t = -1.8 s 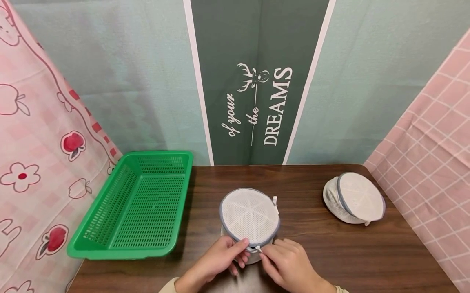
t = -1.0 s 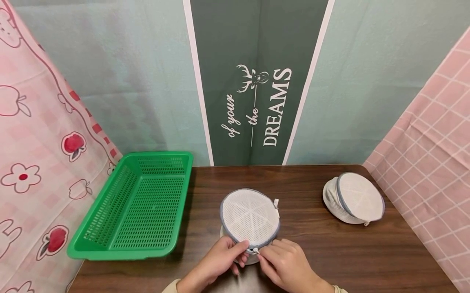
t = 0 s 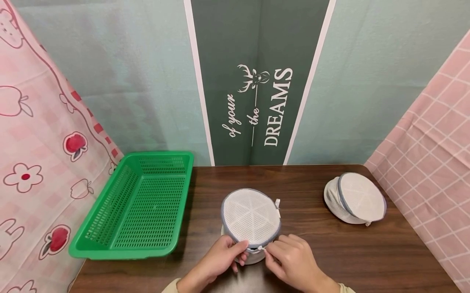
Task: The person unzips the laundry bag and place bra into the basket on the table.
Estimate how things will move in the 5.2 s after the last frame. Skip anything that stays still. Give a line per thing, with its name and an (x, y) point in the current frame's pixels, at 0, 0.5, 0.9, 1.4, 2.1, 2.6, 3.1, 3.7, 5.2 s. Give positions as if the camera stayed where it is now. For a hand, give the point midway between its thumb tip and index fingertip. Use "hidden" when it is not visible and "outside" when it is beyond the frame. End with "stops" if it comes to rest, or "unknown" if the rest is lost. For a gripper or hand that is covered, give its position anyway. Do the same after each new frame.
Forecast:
left hand: (253, 253) (252, 253) (251, 254) (250, 254) (249, 254) (247, 255) (246, 256) (248, 253) (224, 230)
right hand: (275, 258) (281, 256) (285, 253) (290, 251) (297, 244) (299, 240) (298, 235) stops

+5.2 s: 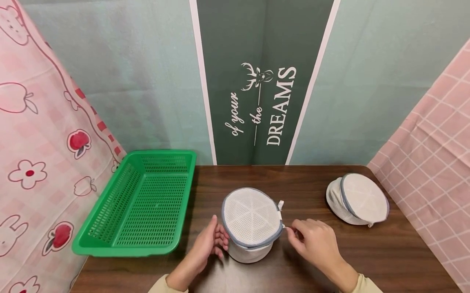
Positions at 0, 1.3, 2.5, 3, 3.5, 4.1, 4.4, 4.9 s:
right hand: (299, 235) (257, 236) (240, 236) (242, 234) (243, 235) (247, 230) (253, 226) (264, 221)

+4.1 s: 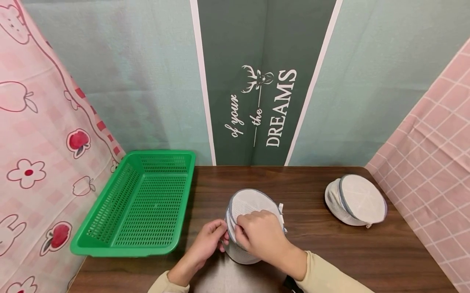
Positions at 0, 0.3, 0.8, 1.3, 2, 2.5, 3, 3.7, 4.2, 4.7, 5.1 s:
right hand: (247, 231) (253, 227) (264, 223) (279, 215) (307, 207) (324, 205) (335, 212) (346, 221) unknown

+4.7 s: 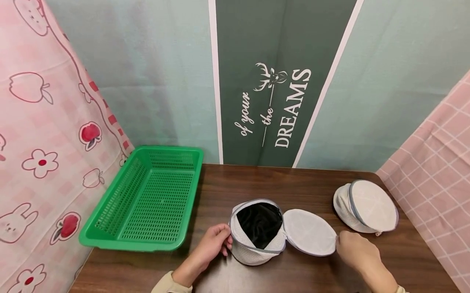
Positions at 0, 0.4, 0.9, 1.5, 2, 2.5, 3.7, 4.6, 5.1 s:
left hand: (236, 238) (237, 237) (237, 237) (237, 236) (238, 236) (238, 236) (238, 236) (239, 231) (248, 230)
right hand: (349, 244) (344, 248) (342, 251) (326, 248) (311, 243) (299, 229) (288, 251) stops

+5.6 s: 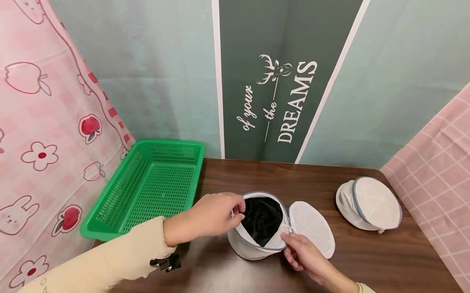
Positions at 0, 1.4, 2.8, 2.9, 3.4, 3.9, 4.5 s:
black bra: (262, 219) (262, 219) (256, 230) (256, 230) (256, 228) (256, 226) (256, 224)
left hand: (246, 218) (284, 216) (277, 216) (276, 217) (276, 214) (276, 210) (275, 204)

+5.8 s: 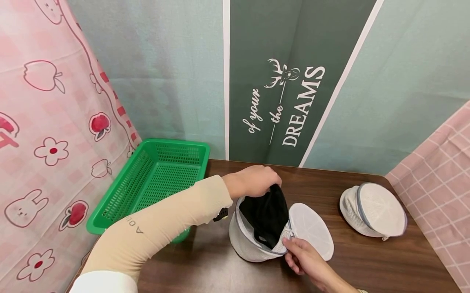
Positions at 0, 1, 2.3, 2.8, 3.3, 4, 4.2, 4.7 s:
black bra: (265, 213) (283, 177) (200, 142) (176, 148) (176, 157) (177, 168) (177, 169) (177, 172)
left hand: (279, 191) (269, 161) (180, 135) (160, 150) unknown

